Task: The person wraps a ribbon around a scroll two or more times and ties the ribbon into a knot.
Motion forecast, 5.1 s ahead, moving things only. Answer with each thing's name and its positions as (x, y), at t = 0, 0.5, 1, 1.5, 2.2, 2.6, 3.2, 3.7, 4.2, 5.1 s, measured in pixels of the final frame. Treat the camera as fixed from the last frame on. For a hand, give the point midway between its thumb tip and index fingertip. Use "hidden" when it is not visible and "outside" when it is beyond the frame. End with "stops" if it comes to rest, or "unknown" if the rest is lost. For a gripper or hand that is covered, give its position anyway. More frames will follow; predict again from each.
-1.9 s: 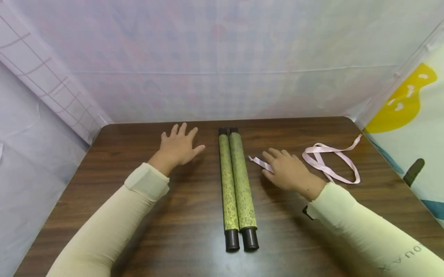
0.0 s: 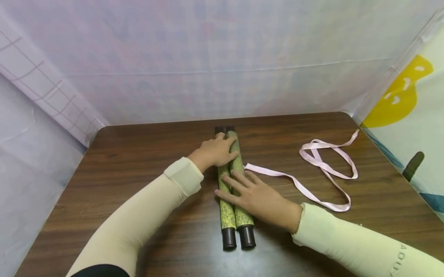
green patterned scroll with dark end caps: (232, 182) (231, 181) (230, 180) (238, 177) (259, 173) (259, 177) stops
left hand: (236, 144) (235, 145) (235, 144) (241, 140) (263, 141) (260, 144) (240, 165) (238, 164) (231, 168) (204, 176)
right hand: (233, 195) (229, 198) (227, 201) (234, 198) (252, 197) stops

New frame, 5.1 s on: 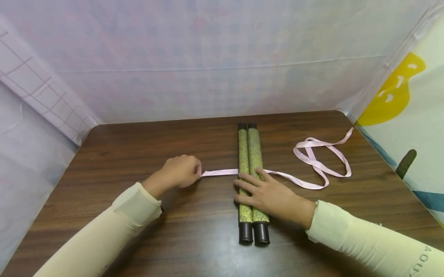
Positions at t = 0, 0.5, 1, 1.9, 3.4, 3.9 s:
pink satin ribbon: (316, 165) (312, 164) (302, 160) (283, 156) (283, 160) (283, 160)
left hand: (197, 175) (180, 181) (160, 184) (116, 191) (110, 180) (187, 167)

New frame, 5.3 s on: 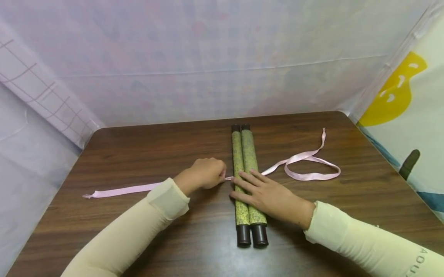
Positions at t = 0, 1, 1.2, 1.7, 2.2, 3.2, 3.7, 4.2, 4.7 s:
pink satin ribbon: (281, 163) (272, 169) (273, 167) (266, 174) stops
left hand: (221, 180) (207, 176) (210, 175) (214, 177) (222, 174) (233, 171) (239, 164) (243, 159) (245, 159)
right hand: (245, 193) (245, 192) (251, 184) (265, 167) (266, 170) stops

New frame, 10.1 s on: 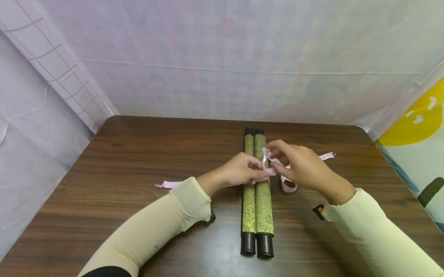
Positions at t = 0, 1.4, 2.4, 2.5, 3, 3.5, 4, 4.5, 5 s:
right hand: (266, 158) (265, 176) (265, 176) (265, 176) (264, 176) (265, 174) (265, 173) (266, 172) (266, 170)

